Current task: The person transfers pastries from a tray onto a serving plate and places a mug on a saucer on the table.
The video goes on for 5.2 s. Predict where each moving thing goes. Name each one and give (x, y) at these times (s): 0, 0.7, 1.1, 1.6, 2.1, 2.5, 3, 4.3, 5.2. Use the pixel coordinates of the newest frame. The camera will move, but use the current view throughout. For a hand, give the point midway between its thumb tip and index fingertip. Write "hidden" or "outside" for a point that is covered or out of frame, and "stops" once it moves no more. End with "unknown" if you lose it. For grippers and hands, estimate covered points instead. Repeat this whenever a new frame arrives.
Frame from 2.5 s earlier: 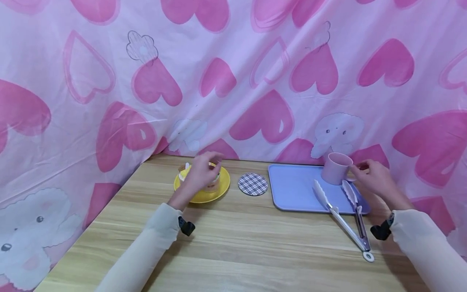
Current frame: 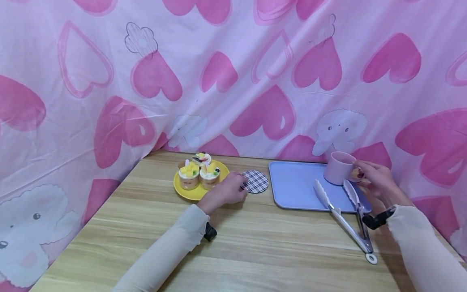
pink mug: (339, 168) (329, 162) (317, 161) (299, 160) (286, 162) (277, 164) (269, 166) (256, 170) (255, 171)
right hand: (358, 161) (349, 155) (333, 150) (316, 150) (302, 151) (293, 154) (284, 157) (270, 161) (269, 161)

